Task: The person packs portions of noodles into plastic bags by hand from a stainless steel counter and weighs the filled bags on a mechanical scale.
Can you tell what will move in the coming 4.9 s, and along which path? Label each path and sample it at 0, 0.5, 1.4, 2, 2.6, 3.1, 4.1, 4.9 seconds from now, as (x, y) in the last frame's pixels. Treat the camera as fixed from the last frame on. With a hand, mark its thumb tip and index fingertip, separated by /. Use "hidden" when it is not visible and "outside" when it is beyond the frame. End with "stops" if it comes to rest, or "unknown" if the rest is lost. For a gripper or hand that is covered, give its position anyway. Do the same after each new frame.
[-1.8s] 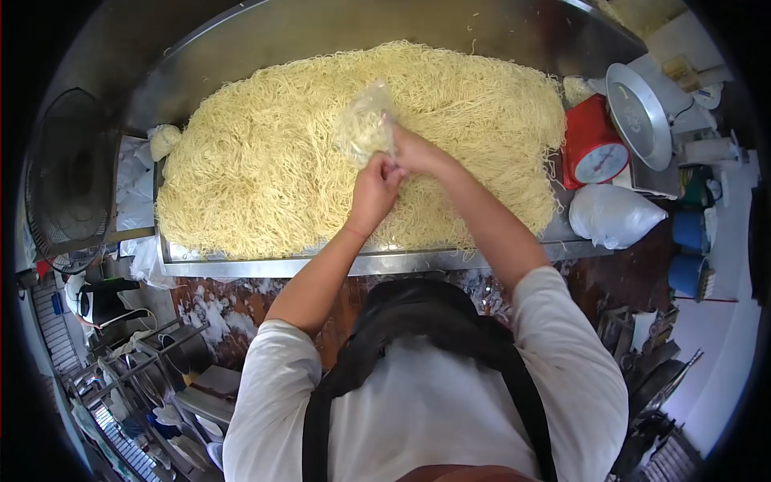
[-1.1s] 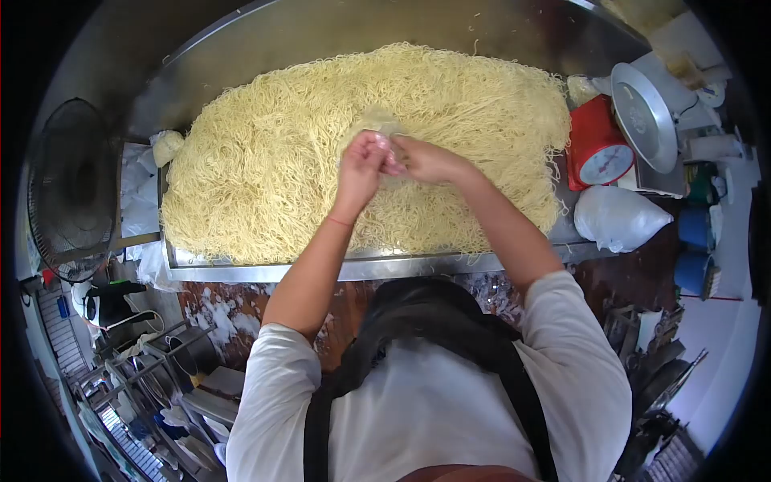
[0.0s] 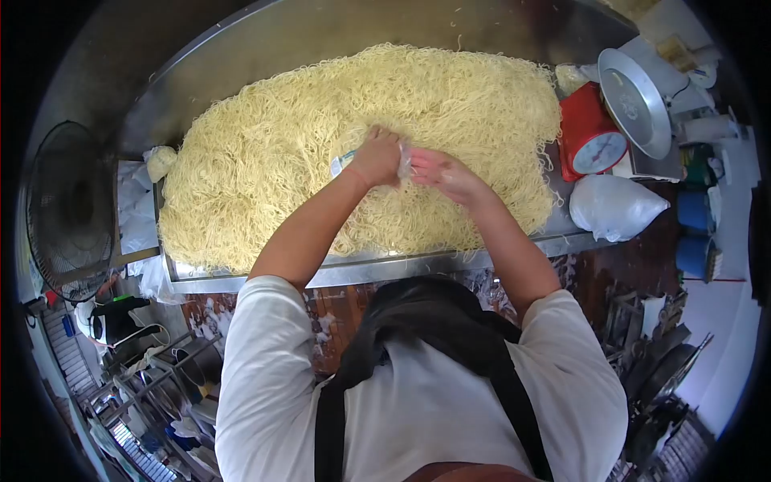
clear plastic bag of noodles: (367, 163) (315, 184) (293, 143) (309, 188) (298, 223) (221, 232) (356, 144) (362, 174)
left hand: (395, 182)/(406, 145) (331, 158)/(336, 137) (296, 158)/(294, 161) (307, 158)/(303, 129) (301, 209)/(298, 185) (226, 212)/(229, 182) (374, 175)/(364, 163) (317, 132)/(337, 130)
right hand: (418, 174)/(408, 152) (411, 141)/(404, 118) (332, 176)/(317, 148) (354, 188)/(343, 160) (318, 212)/(312, 162) (342, 180)/(337, 161) (386, 172)/(382, 147) (397, 191)/(394, 165)

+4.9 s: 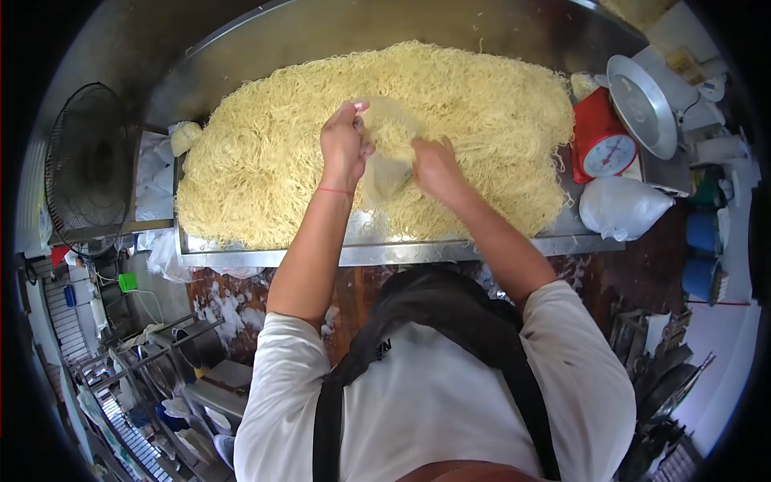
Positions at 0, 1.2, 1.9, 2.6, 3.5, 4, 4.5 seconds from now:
clear plastic bag of noodles: (385, 147) (406, 172) (409, 169) (697, 111) (672, 131) (685, 173) (480, 209)
left hand: (348, 105)/(366, 106) (398, 178)/(393, 162) (356, 158)/(357, 154) (674, 44)/(660, 42) (687, 103)/(675, 93) (695, 132)/(689, 134) (441, 170)/(448, 177)
right hand: (416, 170)/(415, 147) (541, 22)/(522, 14) (452, 114)/(447, 114) unknown

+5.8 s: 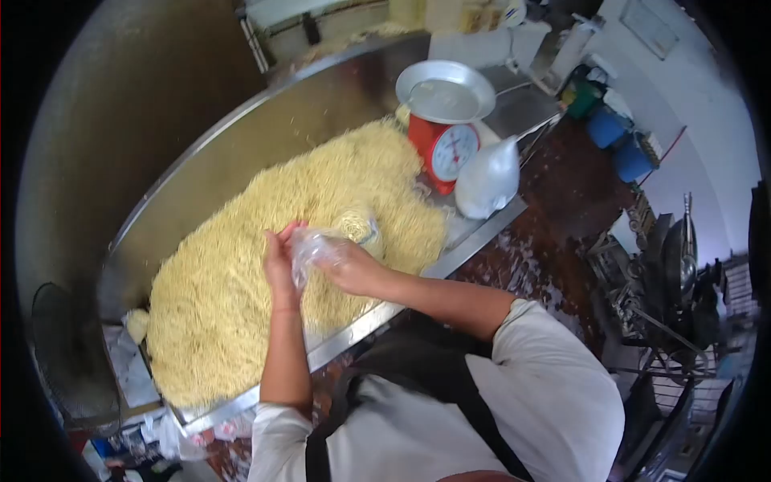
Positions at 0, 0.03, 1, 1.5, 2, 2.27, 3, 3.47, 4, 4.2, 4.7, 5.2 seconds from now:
clear plastic bag of noodles: (343, 235) (348, 226) (314, 234) (317, 252) (328, 255) (337, 244) (188, 285) (142, 312) stops
clear plastic bag for noodles: hidden hidden hidden hidden hidden hidden hidden hidden hidden (504, 163) (525, 151) (468, 165)
left hand: (282, 236)/(306, 230) (276, 233)/(303, 227) (301, 244)/(301, 240) (301, 242)/(299, 235) (308, 234)/(304, 226) (317, 226)/(316, 221) (126, 302)/(127, 300) (293, 247)/(286, 230) (405, 252)/(403, 238) (426, 250)/(426, 236) (413, 251)/(414, 239) (377, 184)/(411, 197)
right hand: (322, 265)/(314, 254) (320, 259)/(312, 246) (296, 231)/(297, 230) (302, 233)/(295, 220) (311, 239)/(306, 229) (325, 224)/(326, 223) (353, 227)/(351, 221) (456, 192)/(456, 188) (512, 166)/(527, 150) (511, 143)/(518, 137) (558, 127)/(553, 126) (499, 207)/(487, 215)

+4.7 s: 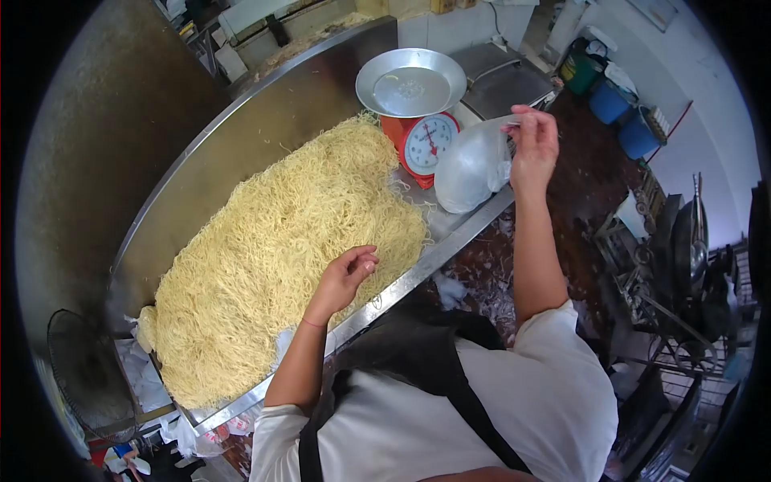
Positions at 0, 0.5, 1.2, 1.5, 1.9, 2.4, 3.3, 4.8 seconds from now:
clear plastic bag for noodles: (488, 147) (396, 182) (248, 281) (247, 321) (175, 216) (204, 225) (250, 260) (185, 300)
left hand: (371, 264)/(374, 250) (321, 202)/(363, 209) (211, 296)/(209, 286) (199, 315)/(199, 304) (147, 225)/(153, 231) (225, 283)/(224, 277) (268, 282)/(267, 282) (192, 273)/(182, 255)
right hand: (527, 114)/(522, 113) (433, 230)/(423, 238) (337, 214)/(331, 187) (302, 202)/(296, 182) (183, 79)/(172, 83) (205, 225)/(197, 209) (297, 263)/(275, 244) (374, 189)/(362, 165)

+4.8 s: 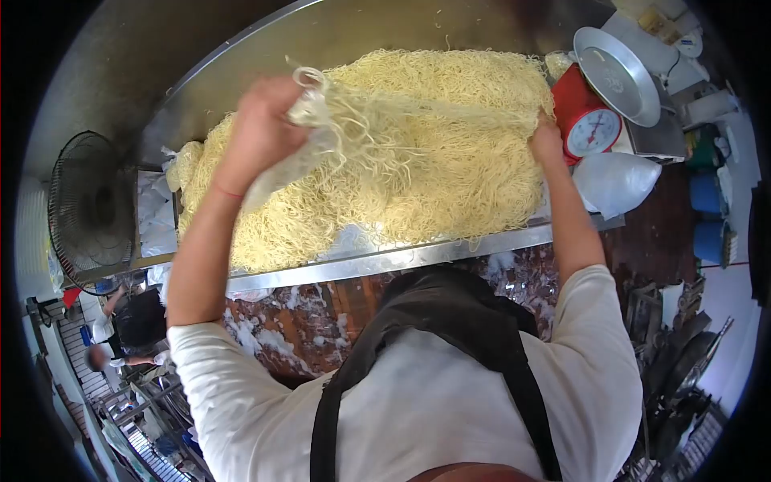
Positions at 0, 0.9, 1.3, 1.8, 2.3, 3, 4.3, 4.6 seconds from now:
clear plastic bag for noodles: (293, 154) (364, 153) (381, 161) (367, 166) (366, 178) (338, 177) (383, 141) (390, 133)
left hand: (322, 121)/(323, 90) (412, 154)/(414, 154) (356, 132)/(365, 136) (357, 132)/(357, 124) (372, 167)/(372, 152) (343, 148)/(340, 133) (395, 157)/(376, 145) (357, 123)/(367, 128)
right hand: (531, 138)/(532, 109) (366, 140)/(360, 128) (418, 172)/(416, 151) (409, 170)/(393, 150) (409, 175)/(402, 134) (470, 112)/(473, 98) (411, 165)/(408, 143) (389, 139)/(381, 121)

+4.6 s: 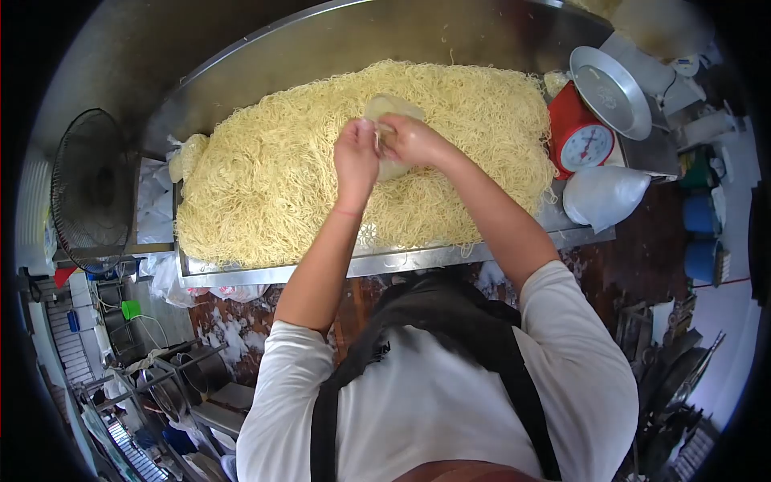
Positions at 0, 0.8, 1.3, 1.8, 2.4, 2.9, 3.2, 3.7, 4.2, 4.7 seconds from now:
clear plastic bag for noodles: (393, 135) (601, 71) (645, 102) (641, 105) (673, 129) (454, 216) (435, 208) (435, 207) (437, 230) (431, 235)
handful of yellow noodles: hidden hidden hidden hidden hidden hidden hidden (422, 166) (390, 109) (402, 25)
left hand: (363, 122)/(372, 129) outside/(561, 4) (604, 38)/(601, 43) (639, 58)/(604, 28) (668, 70)/(662, 82) (434, 179)/(442, 188) (400, 179)/(410, 185) (388, 185)/(398, 186) (437, 192)/(432, 192) (416, 207)/(414, 207)
right hand: (392, 141)/(385, 125) (651, 47)/(642, 31) (610, 205)/(609, 194) (614, 220)/(611, 212) (692, 170)/(694, 155) (452, 207)/(452, 201) (437, 188)/(436, 179) (423, 146)/(419, 136) (392, 56)/(376, 55) (430, 5)/outside

